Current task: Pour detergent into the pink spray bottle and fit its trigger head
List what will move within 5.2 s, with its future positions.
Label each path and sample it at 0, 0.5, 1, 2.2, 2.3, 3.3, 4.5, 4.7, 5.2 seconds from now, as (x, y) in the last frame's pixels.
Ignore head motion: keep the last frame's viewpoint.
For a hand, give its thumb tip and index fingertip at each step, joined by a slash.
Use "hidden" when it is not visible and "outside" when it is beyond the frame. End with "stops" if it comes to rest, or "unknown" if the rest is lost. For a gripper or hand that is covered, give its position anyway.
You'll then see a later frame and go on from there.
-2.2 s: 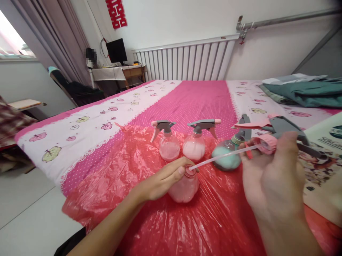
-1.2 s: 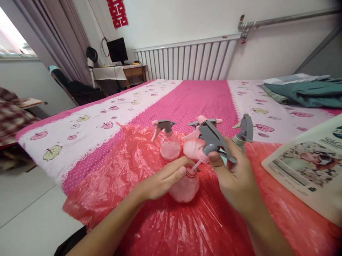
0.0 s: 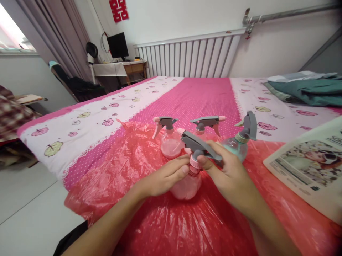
gray and pink trigger spray head: (198, 147) (201, 144) (201, 144) (197, 150) (198, 149) (201, 146) (191, 157) stops
left hand: (194, 167)/(208, 168) (193, 167)/(206, 167) (193, 167)/(204, 170) (192, 167)/(202, 173) (192, 167)/(201, 174) (193, 169)/(201, 171) (194, 173)/(202, 166) stops
right hand: (193, 154)/(193, 157) (193, 154)/(193, 150) (193, 156)/(195, 156) (187, 161)/(191, 155) (187, 161)/(191, 155) (189, 160)/(194, 154) (187, 166)/(186, 162) (188, 164)/(187, 162) (188, 163)/(189, 157)

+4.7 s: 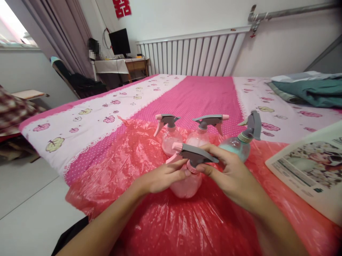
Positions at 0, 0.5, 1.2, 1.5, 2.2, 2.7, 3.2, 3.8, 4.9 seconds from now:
left hand: (196, 171)/(203, 165) (197, 172)/(203, 166) (198, 169)/(207, 156) (196, 167)/(205, 160) (192, 159)/(203, 161) (191, 160)/(203, 157) (195, 164)/(206, 157) (195, 158)/(205, 159) (192, 153)/(204, 164)
right hand: (190, 162)/(189, 160) (190, 161)/(192, 155) (201, 154)/(202, 153) (201, 152)/(201, 152) (204, 149)/(207, 149) (202, 150)/(204, 150) (203, 150)/(206, 151) stops

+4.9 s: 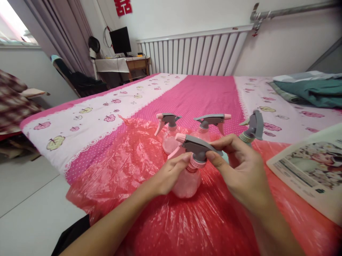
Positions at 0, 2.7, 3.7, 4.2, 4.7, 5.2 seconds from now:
gray and pink trigger spray head: (198, 148) (194, 155) (194, 156) (198, 145) (197, 150) (194, 156)
left hand: (194, 152)/(205, 163) (188, 165)/(194, 168) unknown
right hand: (204, 148)/(209, 151) (200, 156)/(204, 158) (200, 157)/(200, 161) (206, 150)/(205, 150) (205, 153)/(207, 156) (201, 156)/(198, 161)

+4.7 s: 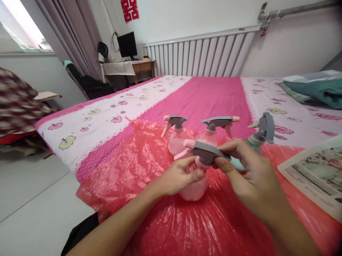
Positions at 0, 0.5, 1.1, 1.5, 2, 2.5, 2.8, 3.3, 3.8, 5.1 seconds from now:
left hand: (209, 169)/(211, 165) (217, 181)/(210, 160) (206, 163)/(211, 168) (203, 161)/(201, 176) (198, 158)/(212, 171) (199, 155)/(217, 164) (199, 155)/(217, 165) (200, 156)/(219, 166) (199, 157)/(215, 166) (203, 160)/(219, 171)
right hand: (214, 155)/(216, 158) (210, 158)/(207, 163) (208, 159)/(215, 167) (216, 151)/(219, 168) (215, 151)/(204, 133) (212, 156)/(203, 134) (211, 157)/(206, 135) (211, 179)/(210, 140) (200, 181)/(205, 142) (201, 164)/(205, 137)

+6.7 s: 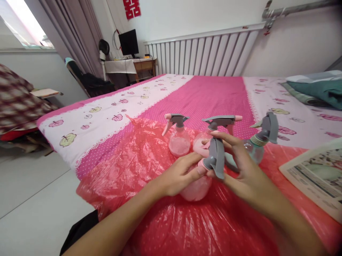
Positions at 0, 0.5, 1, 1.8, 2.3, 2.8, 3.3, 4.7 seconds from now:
gray and pink trigger spray head: (215, 156) (215, 156) (215, 155) (218, 155) (219, 157) (219, 155) (222, 159) (222, 159)
left hand: (212, 167)/(219, 166) (211, 165)/(218, 168) (210, 163)/(217, 167) (208, 164)/(210, 172) (208, 165)/(213, 171) (207, 165)/(214, 167) (206, 162)/(221, 160) (204, 160)/(219, 158)
right hand: (205, 170)/(211, 134) (211, 169)/(213, 134) (206, 168)/(228, 121) (207, 167)/(226, 121) (210, 165)/(218, 135) (211, 163)/(216, 155) (209, 169)/(208, 164) (224, 168)/(226, 156)

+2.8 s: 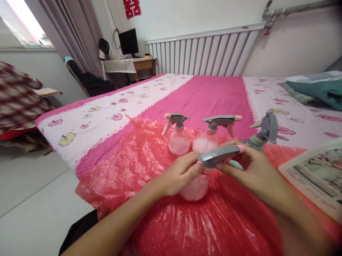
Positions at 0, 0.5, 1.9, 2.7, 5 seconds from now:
gray and pink trigger spray head: (219, 155) (221, 159) (221, 158) (223, 166) (209, 154)
left hand: (207, 165)/(214, 167) (205, 162)/(221, 160) (204, 160)/(219, 158) (200, 157)/(214, 162) (204, 160)/(214, 166)
right hand: (211, 163)/(216, 155) (209, 169)/(208, 164) (223, 168)/(225, 156) (220, 185)/(211, 152) (199, 159)/(205, 156)

